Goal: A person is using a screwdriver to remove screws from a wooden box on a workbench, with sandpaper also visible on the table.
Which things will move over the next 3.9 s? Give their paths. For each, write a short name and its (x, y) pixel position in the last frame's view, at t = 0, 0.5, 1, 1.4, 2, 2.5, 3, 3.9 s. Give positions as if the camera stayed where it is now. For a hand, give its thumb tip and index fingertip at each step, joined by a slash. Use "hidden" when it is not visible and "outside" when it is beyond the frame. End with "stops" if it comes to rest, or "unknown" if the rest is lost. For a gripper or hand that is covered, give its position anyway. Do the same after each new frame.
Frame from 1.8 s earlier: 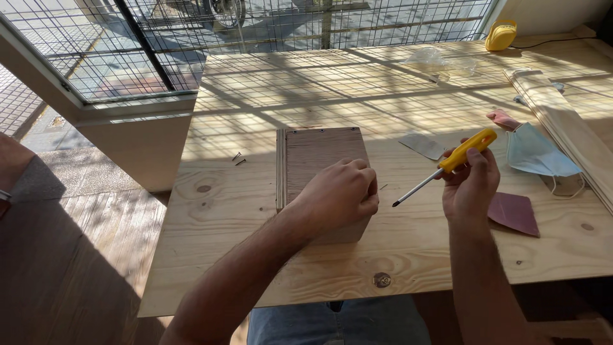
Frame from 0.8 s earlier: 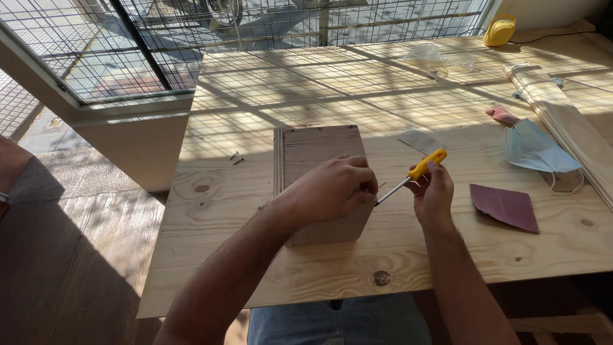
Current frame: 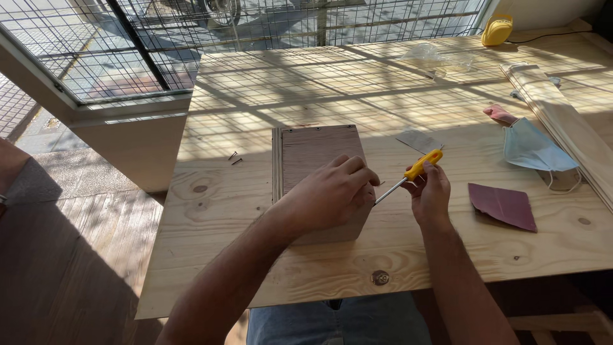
yellow-handled screwdriver: (412, 173) (423, 168) (459, 155) (426, 139) (403, 132) (389, 142) (390, 146) (396, 145)
left hand: (374, 197)/(365, 187) (374, 193)/(363, 191) (359, 184)/(371, 181) (365, 191)/(371, 182) (374, 180)/(394, 166) (375, 182)/(390, 174) (378, 184)/(387, 183) (380, 185)/(381, 179)
right hand: (427, 163)/(422, 162) (445, 154)/(439, 151) (488, 142)/(484, 125) (444, 126)/(456, 99) (425, 124)/(435, 60) (402, 111)/(388, 66) (415, 127)/(392, 86) (389, 120)/(401, 83)

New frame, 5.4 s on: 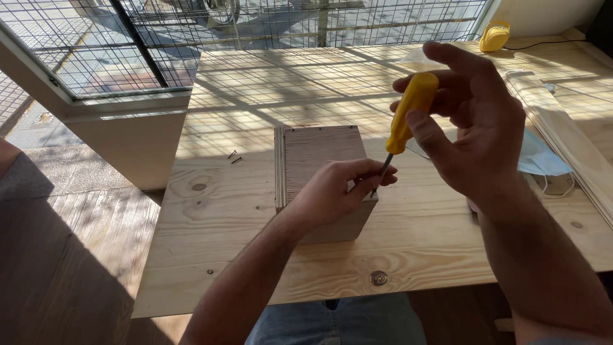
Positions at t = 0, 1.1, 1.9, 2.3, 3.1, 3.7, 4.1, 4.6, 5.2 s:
yellow-handled screwdriver: (399, 137) (403, 138) (490, 129) (441, 186) (379, 207) (389, 256) (393, 214) (394, 240) (411, 149)
wooden box: (323, 181) (323, 181) (323, 181) (323, 181) (325, 183) (310, 185) (314, 179) (323, 181) (326, 186)
small dark screw: (372, 195) (371, 195) (370, 191) (323, 186) (237, 176) stops
left hand: (380, 180)/(395, 170) (389, 184)/(385, 179) (376, 181)/(375, 179) (238, 142)/(238, 143) (289, 209)/(250, 191) (266, 159)/(273, 156) (277, 196)/(249, 180) (302, 229)/(272, 177) (294, 230)/(270, 177)
right hand: (408, 111)/(430, 53) (381, 127)/(416, 62) (524, 98)/(534, 87) (458, 159)/(456, 146) (351, 170)/(352, 158) (360, 241)/(357, 229) (375, 184)/(377, 160) (374, 219)/(373, 204) (432, 98)/(435, 105)

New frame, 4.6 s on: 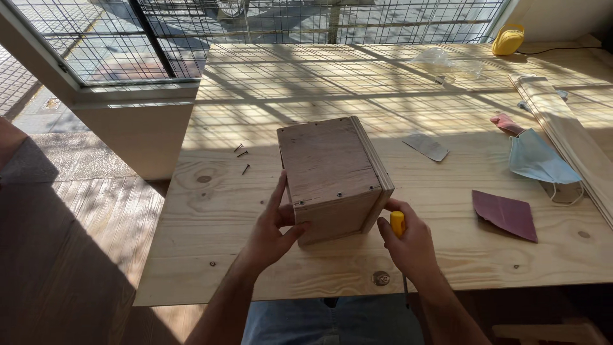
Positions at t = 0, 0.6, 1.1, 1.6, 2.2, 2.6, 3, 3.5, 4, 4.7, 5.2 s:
yellow-handled screwdriver: (400, 241) (426, 150) (410, 150) (395, 151) (380, 149) (391, 152) (385, 145) (385, 153) (395, 150) (387, 147) (384, 147)
small dark screw: (372, 188) (372, 188) (368, 201) (367, 200) (368, 200) (367, 200) (367, 200) (369, 198) stops
left hand: (309, 226)/(281, 173) (300, 226)/(279, 173) (300, 227)/(279, 173) (274, 202)/(282, 168) (376, 178)/(385, 182) (388, 183)/(384, 184) (372, 184)/(381, 188) (381, 189)/(376, 185) (386, 187)/(383, 179) (381, 187)/(381, 180) (378, 184)/(393, 178)
right hand: (381, 219)/(381, 205) (451, 99)/(453, 106) (420, 101)/(425, 104) (392, 122)/(397, 115) (360, 142)/(375, 92) (405, 131)/(392, 83) (405, 116)/(386, 69) (403, 128)/(370, 96) (372, 123)/(414, 97) (377, 129)/(394, 74) (388, 127)/(389, 73)

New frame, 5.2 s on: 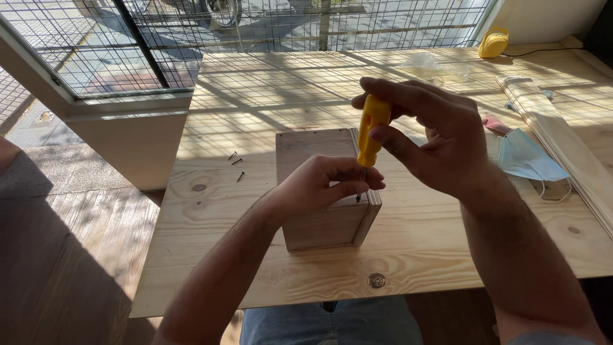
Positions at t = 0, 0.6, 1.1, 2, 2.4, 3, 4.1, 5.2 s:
yellow-handled screwdriver: (368, 149) (374, 153) (375, 150) (367, 140) (380, 137) (441, 145) (403, 159) (345, 163)
small dark screw: (358, 199) (356, 198) (356, 198) (356, 199) (358, 195) hidden hidden (217, 179)
left hand: (366, 185)/(381, 179) (373, 191)/(366, 185) (373, 192)/(366, 183) (373, 186)/(369, 178) (371, 202)/(372, 180) (374, 200)/(350, 195) (245, 178)/(245, 170) (272, 193)/(272, 183)
right hand: (370, 130)/(369, 79) (373, 137)/(366, 92) (358, 141)/(373, 89) (369, 122)/(377, 60) (366, 119)/(392, 46) (464, 105)/(488, 56) (415, 125)/(433, 98) (351, 156)/(343, 107)

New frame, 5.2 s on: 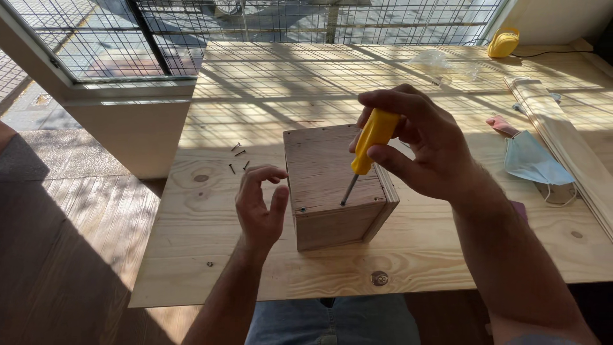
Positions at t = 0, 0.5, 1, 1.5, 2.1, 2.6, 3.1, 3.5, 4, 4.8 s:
left hand: (282, 185)/(282, 175) (352, 181)/(373, 180) (354, 184)/(363, 182) (358, 187)/(359, 180) (360, 186)/(353, 179) (351, 180)/(355, 175) (354, 186)/(357, 177) (351, 178)/(360, 177) (353, 186)/(355, 181) (356, 187)/(355, 180)
right hand: (371, 150)/(366, 99) (378, 145)/(364, 97) (353, 130)/(353, 100) (353, 126)/(352, 95) (350, 124)/(379, 87) (344, 130)/(356, 80) (352, 149)/(360, 89) (347, 143)/(362, 81) (355, 161)/(363, 79) (361, 142)/(362, 97)

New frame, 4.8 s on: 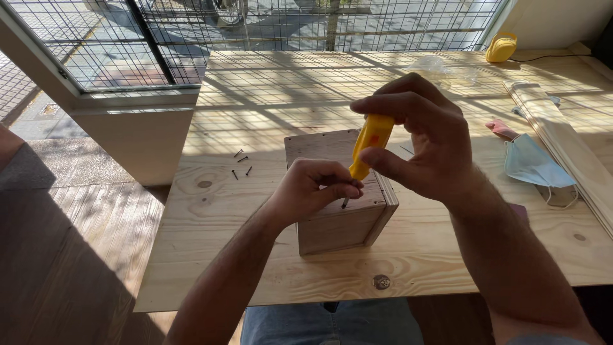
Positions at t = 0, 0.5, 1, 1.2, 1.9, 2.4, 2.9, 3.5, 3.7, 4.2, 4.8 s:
left hand: (357, 192)/(356, 186) (360, 195)/(365, 193) (354, 189)/(359, 185) (354, 195)/(372, 186) (352, 196)/(356, 187) (354, 189)/(365, 181) (353, 186)/(363, 181) (358, 190)/(355, 182) (348, 182)/(362, 177) (357, 197)/(357, 184) (352, 191)/(353, 181)
right hand: (360, 150)/(360, 106) (362, 178)/(368, 114) (351, 154)/(365, 100) (372, 165)/(365, 100) (379, 155)/(342, 123) (384, 135)/(362, 89) (387, 135)/(364, 93) (351, 136)/(365, 95) (384, 128)/(368, 92) (349, 140)/(367, 99) (378, 139)/(364, 84)

